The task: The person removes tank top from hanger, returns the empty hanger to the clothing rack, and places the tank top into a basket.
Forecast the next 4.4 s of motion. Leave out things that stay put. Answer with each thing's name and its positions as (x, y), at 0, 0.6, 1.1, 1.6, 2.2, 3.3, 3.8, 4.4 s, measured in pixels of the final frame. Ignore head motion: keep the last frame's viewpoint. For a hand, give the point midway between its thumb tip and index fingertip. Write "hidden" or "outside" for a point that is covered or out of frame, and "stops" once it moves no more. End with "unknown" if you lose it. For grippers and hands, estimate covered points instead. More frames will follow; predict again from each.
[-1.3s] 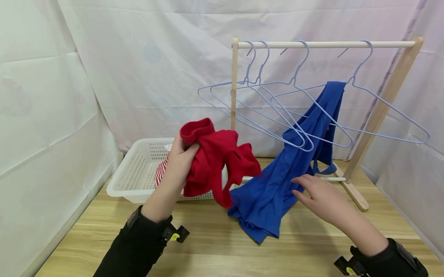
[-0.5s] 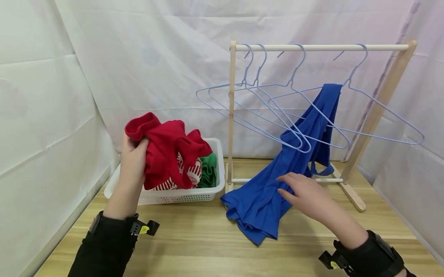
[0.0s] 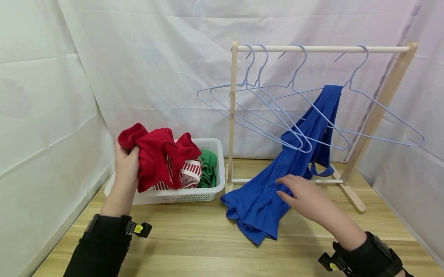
red tank top: (158, 156) (163, 164) (164, 165) (165, 165) (168, 166) (159, 166) stops
left hand: (132, 138) (137, 148) (139, 155) (139, 158) (149, 168) (173, 161) (193, 158) (211, 160)
right hand: (277, 189) (277, 191) (279, 191) (281, 191) (279, 192) (296, 188) (331, 166) (368, 146)

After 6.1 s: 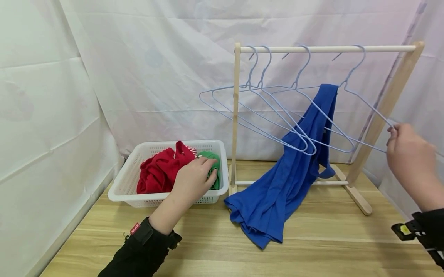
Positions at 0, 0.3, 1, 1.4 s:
light blue wire hanger: (345, 115) (341, 114) (345, 109) (353, 108)

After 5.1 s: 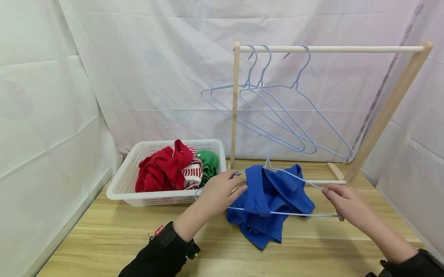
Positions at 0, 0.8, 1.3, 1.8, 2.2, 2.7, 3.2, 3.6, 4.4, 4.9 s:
light blue wire hanger: (267, 191) (259, 195) (260, 199) (273, 199) (285, 200) (299, 198) (316, 193) (349, 178) (362, 138) (357, 126)
left hand: (247, 186) (239, 188) (232, 195) (229, 196) (229, 194) (226, 189) (218, 186) (212, 182) (231, 186) (239, 193)
right hand: (326, 197) (319, 201) (322, 205) (336, 207) (349, 211) (362, 212) (382, 212) (403, 205) (415, 169) (404, 154)

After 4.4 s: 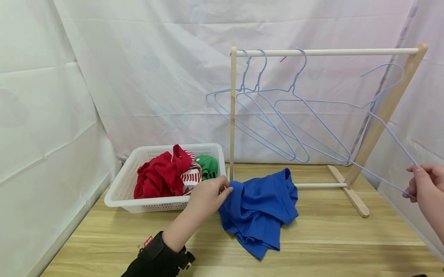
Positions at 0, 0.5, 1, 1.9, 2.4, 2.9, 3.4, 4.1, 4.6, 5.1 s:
light blue wire hanger: (361, 139) (355, 128) (348, 117) (323, 118) stops
left hand: (230, 190) (238, 197) (242, 197) (241, 197) (242, 196) (243, 195) (250, 204) (257, 219) (256, 222) (251, 217)
right hand: (415, 170) (403, 155) (397, 141) (371, 130) (368, 133) (366, 137) (337, 164) (297, 197) (285, 211) (285, 213)

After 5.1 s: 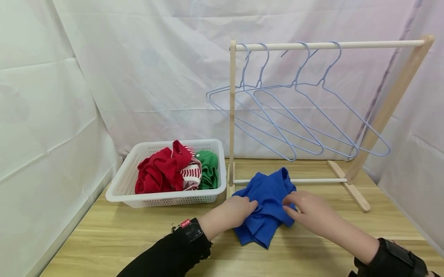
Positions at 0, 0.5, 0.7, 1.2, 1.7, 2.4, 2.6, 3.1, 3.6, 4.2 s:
blue tank top: (266, 204) (267, 206) (265, 207) (254, 198) (243, 187) (209, 159) (202, 152) (184, 141) (168, 145) (163, 155)
left hand: (251, 213) (250, 209) (247, 201) (237, 180) (225, 165) (183, 141) (172, 135) (159, 132) (143, 137) (132, 150)
right hand: (284, 209) (287, 206) (288, 204) (290, 198) (291, 198) (286, 191) (284, 188) (284, 189) (281, 191) (281, 194)

